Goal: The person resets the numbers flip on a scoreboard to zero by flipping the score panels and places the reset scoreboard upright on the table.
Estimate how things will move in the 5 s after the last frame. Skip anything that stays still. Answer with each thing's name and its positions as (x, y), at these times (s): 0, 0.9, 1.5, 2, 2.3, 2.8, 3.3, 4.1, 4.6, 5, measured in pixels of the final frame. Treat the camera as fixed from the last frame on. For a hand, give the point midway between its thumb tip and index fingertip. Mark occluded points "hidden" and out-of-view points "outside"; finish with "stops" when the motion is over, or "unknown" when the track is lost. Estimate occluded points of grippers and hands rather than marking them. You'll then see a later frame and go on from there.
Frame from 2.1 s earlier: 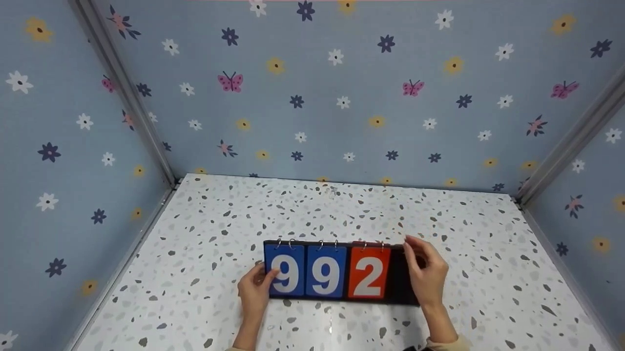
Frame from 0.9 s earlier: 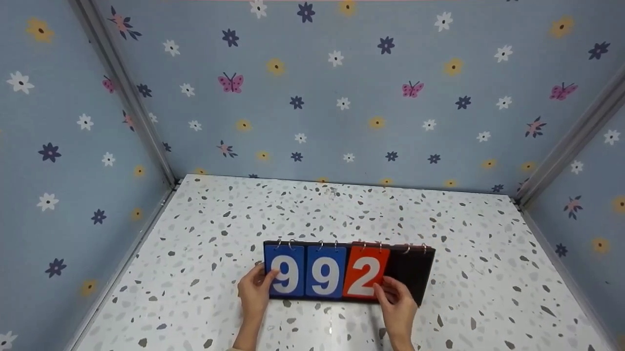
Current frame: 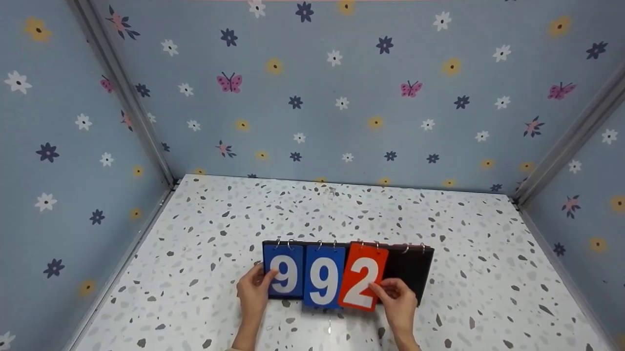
red number 2 card: (363, 277) (373, 283) (367, 281) (377, 270) (384, 245) (374, 217) (370, 217) hidden hidden hidden
right hand: (369, 278) (383, 283) (380, 281) (387, 268) (388, 243) (382, 209) (377, 202) (390, 223) (386, 260) (377, 272)

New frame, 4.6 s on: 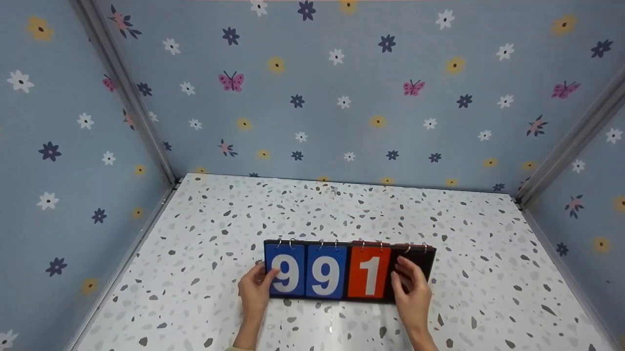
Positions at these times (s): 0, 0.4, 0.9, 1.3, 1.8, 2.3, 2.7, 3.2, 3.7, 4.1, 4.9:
red number 1 card: (369, 273) (367, 272) (366, 272) (368, 273) (366, 271) (366, 277) (371, 283) (380, 274) (383, 243) (378, 219) (369, 220)
right hand: (387, 260) (378, 272) (373, 274) (373, 274) (374, 273) (370, 276) (381, 274) (394, 268) (392, 243) (386, 217) (380, 205)

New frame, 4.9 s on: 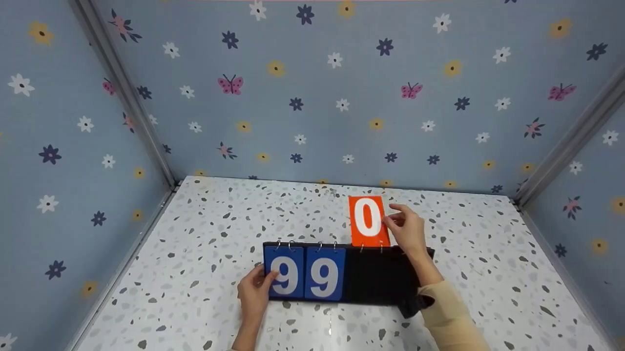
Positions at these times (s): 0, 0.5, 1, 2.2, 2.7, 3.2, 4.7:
blue number 9 card: (324, 274) (324, 274) (324, 274) (324, 274) (326, 274) (325, 277) (328, 253)
left hand: (268, 263) (267, 260) (277, 258) (309, 267) (306, 264) (305, 267) (304, 245)
right hand: (378, 207) (394, 218) (422, 248) (408, 270) stops

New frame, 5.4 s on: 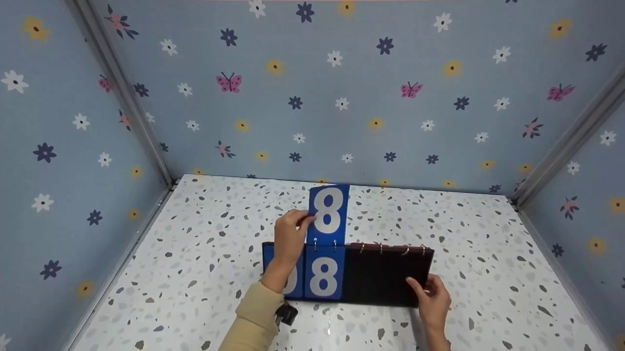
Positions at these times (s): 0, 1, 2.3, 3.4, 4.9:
blue number 8 card: (323, 273) (323, 273) (323, 273) (324, 278) (327, 249)
left hand: (307, 212) (303, 219) (307, 272) (302, 274) (306, 239)

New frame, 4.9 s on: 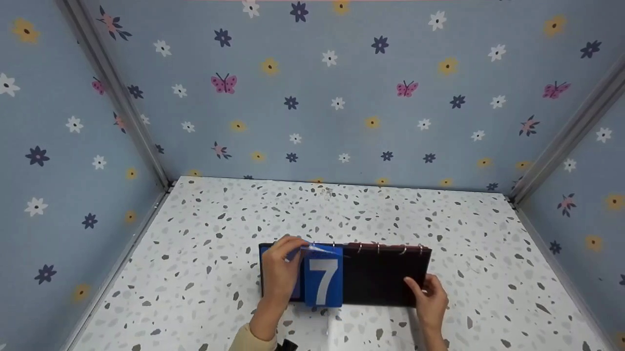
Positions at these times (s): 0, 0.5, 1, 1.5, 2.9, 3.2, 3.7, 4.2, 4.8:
blue number 8 card: (323, 250) (326, 223) (325, 214) (327, 217) hidden hidden hidden hidden hidden
left hand: (302, 240) (305, 214) (306, 205) (309, 206) (299, 256) (303, 266) (305, 273) stops

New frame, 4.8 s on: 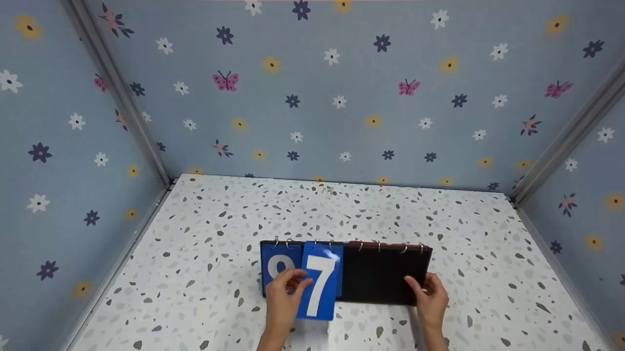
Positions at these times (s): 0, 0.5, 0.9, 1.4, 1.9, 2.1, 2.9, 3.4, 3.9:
blue number 7 card: (319, 282) (321, 279) (325, 259) (327, 226) (327, 214) (325, 213) hidden hidden hidden
left hand: (302, 270) (299, 266) (299, 248) (304, 218) (306, 205) (306, 204) (304, 209) (297, 224) (295, 254)

